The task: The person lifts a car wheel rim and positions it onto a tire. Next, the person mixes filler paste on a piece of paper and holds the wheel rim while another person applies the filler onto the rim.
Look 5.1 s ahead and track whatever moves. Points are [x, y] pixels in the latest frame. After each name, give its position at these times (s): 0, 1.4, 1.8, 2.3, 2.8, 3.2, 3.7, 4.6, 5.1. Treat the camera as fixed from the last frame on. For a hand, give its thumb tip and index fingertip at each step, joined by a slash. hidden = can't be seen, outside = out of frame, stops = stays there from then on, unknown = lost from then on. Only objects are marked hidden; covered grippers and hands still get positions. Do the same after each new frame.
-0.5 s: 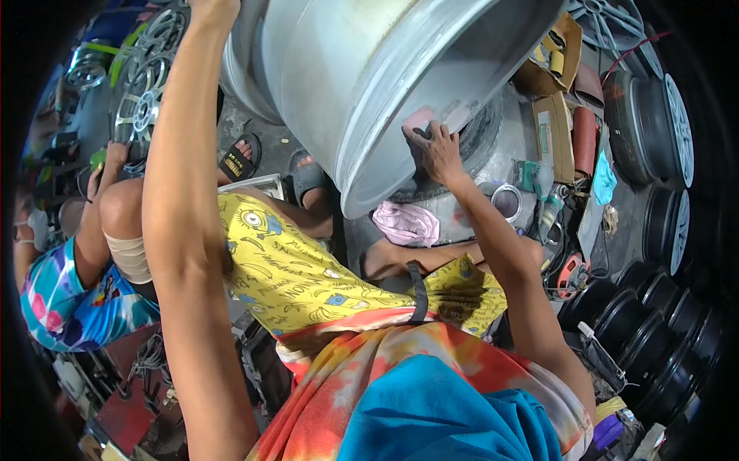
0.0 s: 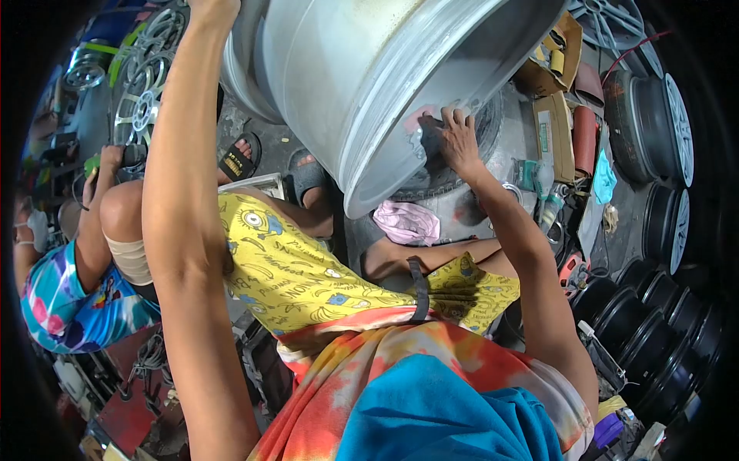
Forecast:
large silver wheel rim: [387, 69] [391, 62] [391, 62] [391, 62] [391, 62] [391, 62] [396, 46] [343, 46] [365, 77]
yellow paper with filler paste: hidden hidden hidden outside [604, 43] outside outside outside outside
right hand: [447, 128]/[427, 109] [442, 127]/[422, 108] [431, 149]/[415, 129] [628, 158]/[656, 94] [616, 193]/[645, 164] [575, 171]/[568, 142] [482, 188]/[476, 173] [465, 180]/[460, 166] [435, 145]/[418, 127]

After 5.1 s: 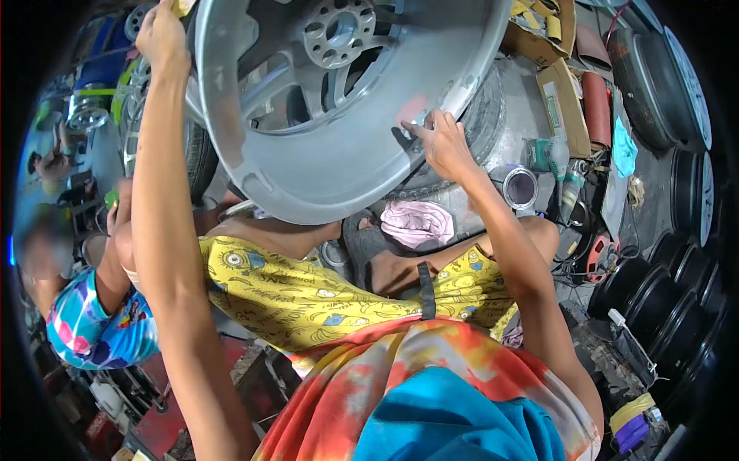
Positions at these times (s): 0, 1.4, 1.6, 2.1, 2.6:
left hand: outside outside stops
right hand: [429, 136]/[407, 121] [421, 128]/[399, 112] [423, 124]/[396, 108] [421, 130]/[396, 114] [423, 144]/[399, 127]

